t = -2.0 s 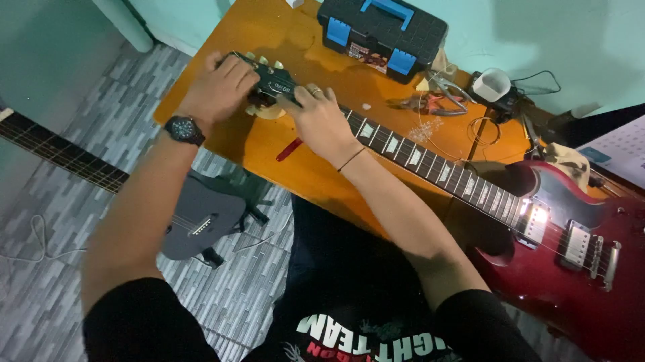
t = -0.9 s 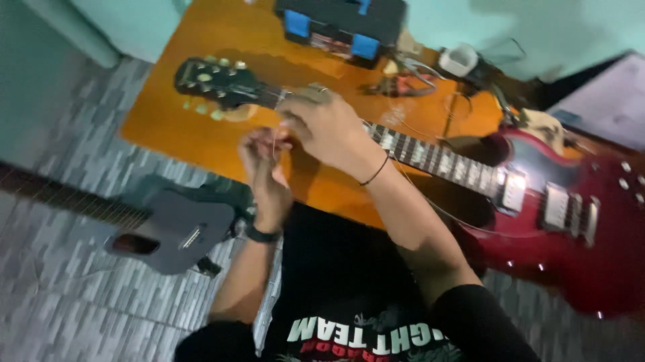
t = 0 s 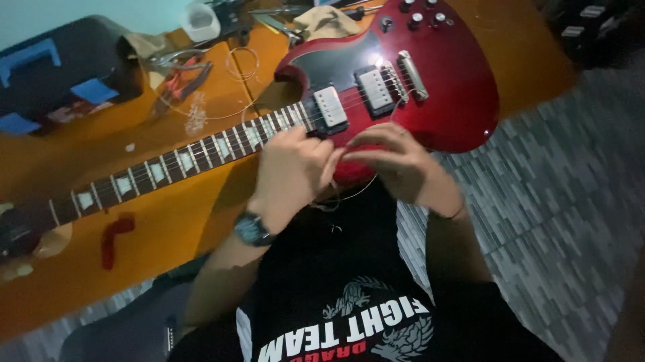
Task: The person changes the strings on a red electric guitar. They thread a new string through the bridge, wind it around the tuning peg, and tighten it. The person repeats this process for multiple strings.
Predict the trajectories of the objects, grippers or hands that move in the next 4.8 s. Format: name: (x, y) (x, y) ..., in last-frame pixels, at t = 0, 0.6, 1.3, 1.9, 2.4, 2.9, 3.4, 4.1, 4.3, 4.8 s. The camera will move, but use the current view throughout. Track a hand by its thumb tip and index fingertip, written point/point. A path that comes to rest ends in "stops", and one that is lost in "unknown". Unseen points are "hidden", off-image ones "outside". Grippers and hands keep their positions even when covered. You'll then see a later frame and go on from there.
silver guitar string: (348, 195) (411, 149) (393, 149) (363, 139) (361, 132) (360, 152) (428, 103) (406, 108) (418, 103) (450, 86)
left hand: (340, 154)/(324, 161) (389, 112)/(386, 111) (383, 121)/(383, 117) (313, 95)/(336, 118) (299, 77)/(316, 101) (353, 80)/(358, 92) (379, 114)/(375, 117) (384, 126)/(387, 121) (385, 125)/(387, 120) (396, 118)/(395, 112)
right hand: (366, 162)/(350, 159) (424, 103)/(419, 96) (460, 109)/(462, 98) (460, 102)/(454, 101) (420, 112)/(412, 93) (472, 109)/(472, 105) (456, 104)/(461, 103) (428, 106)/(426, 92) (429, 98)/(427, 104) (472, 96)/(470, 92)

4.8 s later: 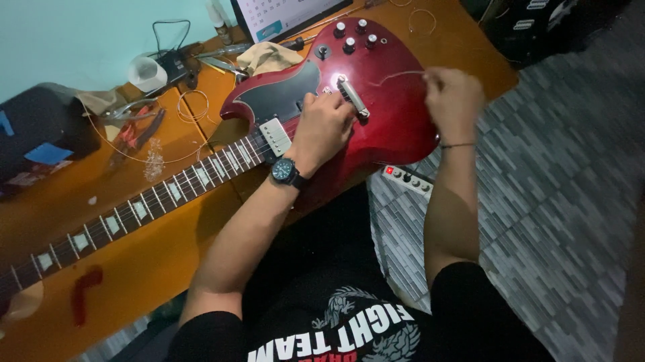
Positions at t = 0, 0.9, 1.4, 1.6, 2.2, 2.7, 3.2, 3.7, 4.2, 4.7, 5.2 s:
silver guitar string: (401, 73) (198, 160) (235, 208) (232, 225) (165, 251) (205, 253) (176, 248) (205, 257) (180, 258) (187, 238) (186, 248)
left hand: (354, 119)/(351, 113) (192, 200)/(215, 219) (230, 228)/(232, 214) (223, 232)/(235, 223) (150, 273)/(160, 271) (204, 276)/(217, 281) (200, 265)/(199, 263) (198, 280)/(206, 270) (151, 262)/(166, 257) (176, 256)/(192, 254) (168, 254)/(181, 255)
right hand: (426, 79)/(424, 76) (279, 164)/(273, 161) (239, 231)/(248, 230) (240, 223)/(244, 219) (231, 236)/(217, 231) (238, 228)/(247, 231) (222, 259)/(232, 271) (196, 233)/(180, 252) (192, 236)/(179, 228) (185, 236)/(179, 240) (180, 242)/(175, 250)

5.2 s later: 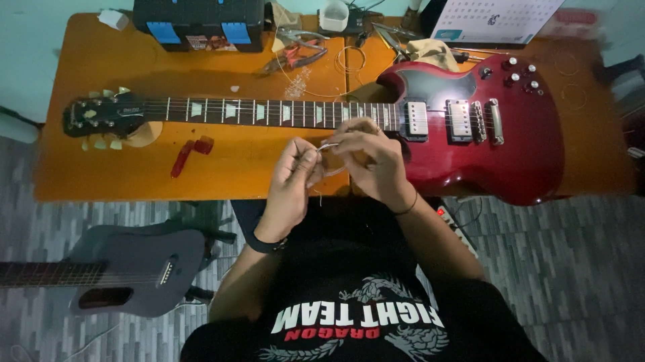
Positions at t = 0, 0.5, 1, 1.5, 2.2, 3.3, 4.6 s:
silver guitar string: (331, 154) (334, 156) (331, 151) (330, 148) (335, 137) (330, 152) (337, 158)
left hand: (311, 151)/(318, 158) (311, 147)/(319, 153) (311, 151)/(316, 159) (305, 144)/(310, 150) (308, 137)/(312, 145) (311, 135)/(311, 145) (320, 147)/(323, 151)
right hand: (332, 145)/(330, 148) (335, 142)/(329, 140) (339, 152)/(330, 156) (341, 137)/(336, 136) (335, 148)/(329, 133) (335, 168)/(341, 170) (346, 161)/(345, 163)

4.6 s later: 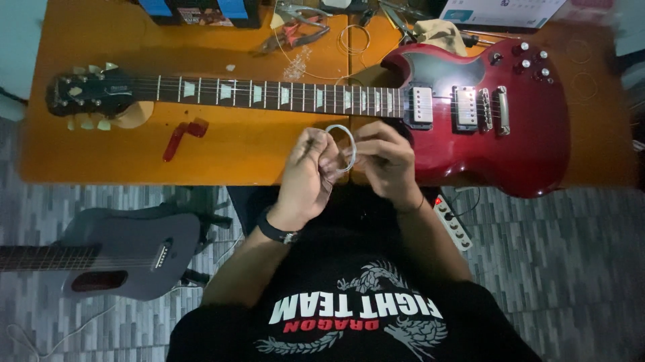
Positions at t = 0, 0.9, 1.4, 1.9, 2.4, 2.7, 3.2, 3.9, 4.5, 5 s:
silver guitar string: (340, 147) (339, 140) (348, 138) (343, 129) (338, 131) (327, 131) (337, 137) (342, 135) (327, 140) (343, 131)
left hand: (322, 134)/(325, 139) (312, 125)/(317, 130) (327, 133)/(332, 131) (316, 126)/(324, 127) (313, 120)/(319, 124) (307, 113)/(313, 116) (322, 120)/(324, 128) (334, 145)/(330, 139) (314, 123)/(300, 114) (325, 152)/(320, 118)
right hand: (349, 150)/(348, 152) (334, 164)/(332, 165) (340, 141)/(335, 144) (349, 136)/(346, 135) (340, 151)/(340, 144) (351, 158)/(344, 138) (350, 149)/(342, 153) (352, 120)/(353, 149) (342, 136)/(342, 165) (363, 116)/(365, 146)

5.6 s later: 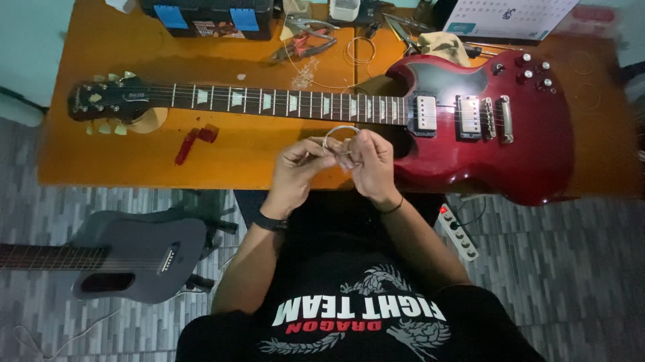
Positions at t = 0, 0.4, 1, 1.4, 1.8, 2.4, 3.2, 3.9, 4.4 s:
silver guitar string: (342, 141) (327, 147) (299, 108) (263, 24) outside outside outside stops
red plastic string winder: (190, 142) (190, 142) (190, 142) (190, 142) (190, 142) (197, 139) (125, 152) (113, 150) (107, 141)
left hand: (338, 162)/(330, 156) (320, 136)/(308, 137) (286, 120)/(290, 121) (268, 79)/(262, 72) (217, 139)/(217, 146) (190, 146)/(188, 144) (97, 160)/(104, 154) (81, 156)/(100, 156) (82, 150)/(83, 154)
right hand: (362, 132)/(358, 158) (345, 147)/(340, 168) (313, 116)/(315, 112) (280, 15)/(275, 2) outside (246, 24)/(241, 21) (267, 122)/(257, 92) (267, 128)/(258, 101) (266, 129)/(256, 102)

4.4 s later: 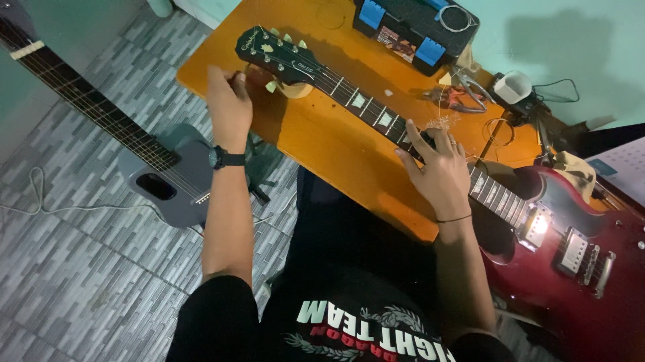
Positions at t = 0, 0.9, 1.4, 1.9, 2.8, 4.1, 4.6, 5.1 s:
left hand: (236, 75)/(235, 78) (254, 95)/(251, 96) (242, 85)/(243, 89) (233, 74)/(235, 78) (235, 75)/(234, 77) (240, 69)/(240, 75) (233, 72)/(235, 77) (234, 77)/(237, 90)
right hand: (398, 152)/(406, 126) (399, 151)/(408, 125) (400, 151)/(406, 125) (400, 152)/(406, 126) (360, 127)/(363, 96) (333, 100)/(327, 78) stops

